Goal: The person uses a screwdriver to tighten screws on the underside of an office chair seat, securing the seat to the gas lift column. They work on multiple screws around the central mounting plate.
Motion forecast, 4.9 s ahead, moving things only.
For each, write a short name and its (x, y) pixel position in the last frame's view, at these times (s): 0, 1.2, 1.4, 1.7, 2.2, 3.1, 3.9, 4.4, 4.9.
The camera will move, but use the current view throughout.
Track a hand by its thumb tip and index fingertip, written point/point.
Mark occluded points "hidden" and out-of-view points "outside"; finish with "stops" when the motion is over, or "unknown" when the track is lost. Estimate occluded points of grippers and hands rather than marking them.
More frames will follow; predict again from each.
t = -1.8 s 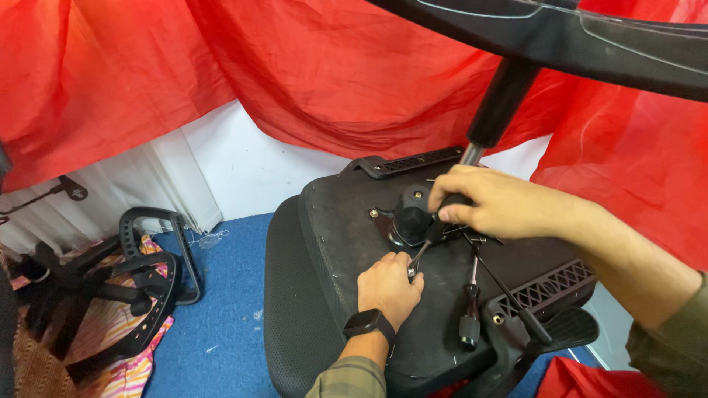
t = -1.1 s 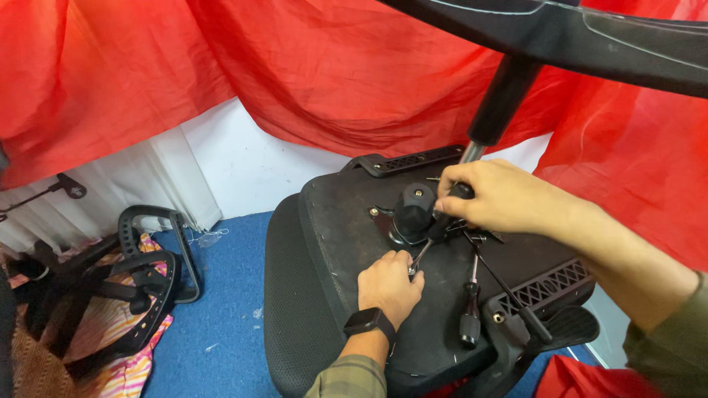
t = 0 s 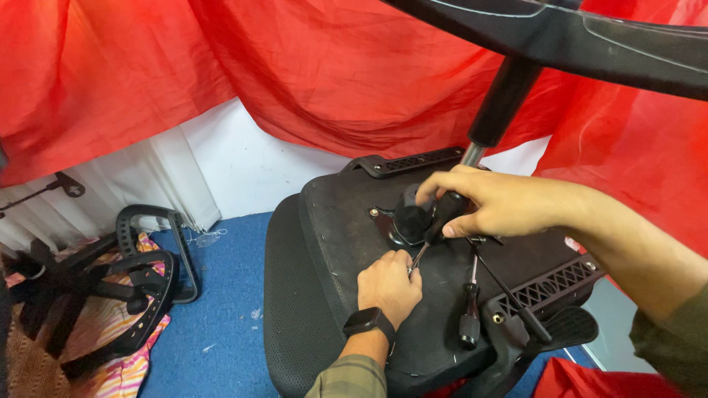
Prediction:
right hand: (423, 232)/(411, 200) (434, 201)/(452, 196) (431, 221)/(418, 189) (429, 227)/(419, 203) (445, 199)/(454, 182) (444, 206)/(448, 192) (442, 214)/(450, 202) (429, 219)/(433, 194) (430, 203)/(444, 174)

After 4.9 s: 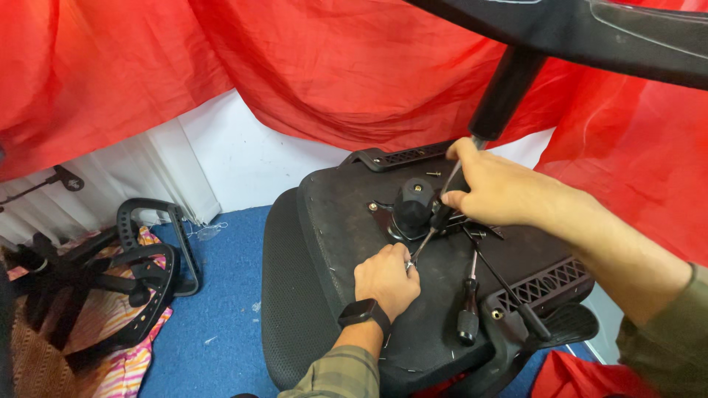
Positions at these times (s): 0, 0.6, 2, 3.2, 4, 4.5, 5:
right hand: (430, 196)/(444, 166) (432, 195)/(455, 187) (438, 202)/(449, 189) (433, 195)/(447, 192) (432, 202)/(437, 181) (427, 190)/(442, 156) (434, 185)/(451, 161)

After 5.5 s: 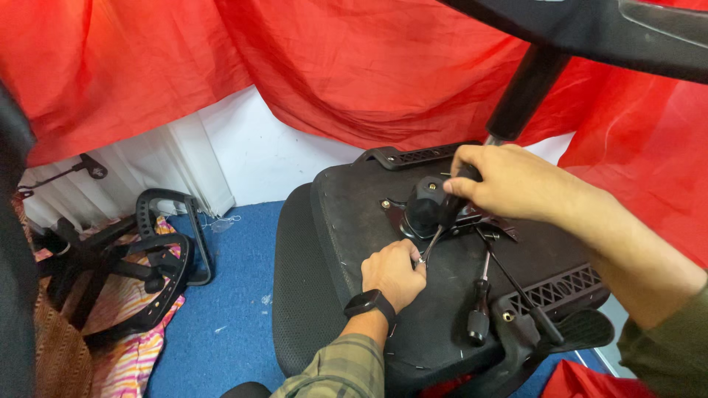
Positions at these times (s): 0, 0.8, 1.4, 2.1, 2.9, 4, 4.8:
right hand: (453, 193)/(465, 185) (469, 198)/(457, 188) (449, 196)/(457, 162) (442, 197)/(454, 155) (443, 193)/(447, 158) (454, 192)/(473, 180) (442, 198)/(447, 185)

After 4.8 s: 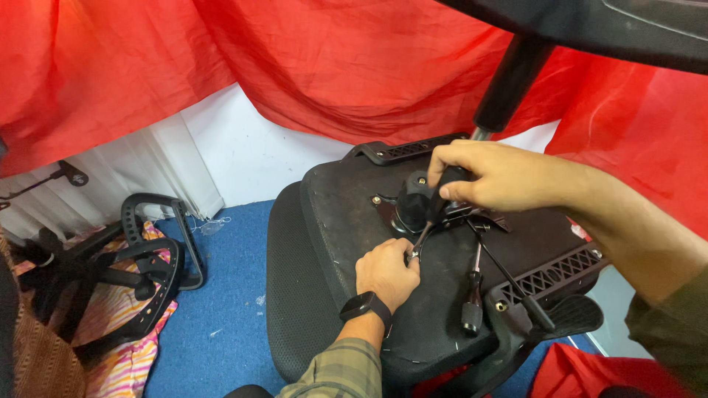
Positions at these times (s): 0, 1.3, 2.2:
black-handled screwdriver: (436, 208) (447, 208) (488, 194)
small metal screw: (413, 254) (412, 253) (418, 224)
right hand: (431, 192)/(435, 178) (444, 176)/(468, 178) (518, 168)/(517, 167)

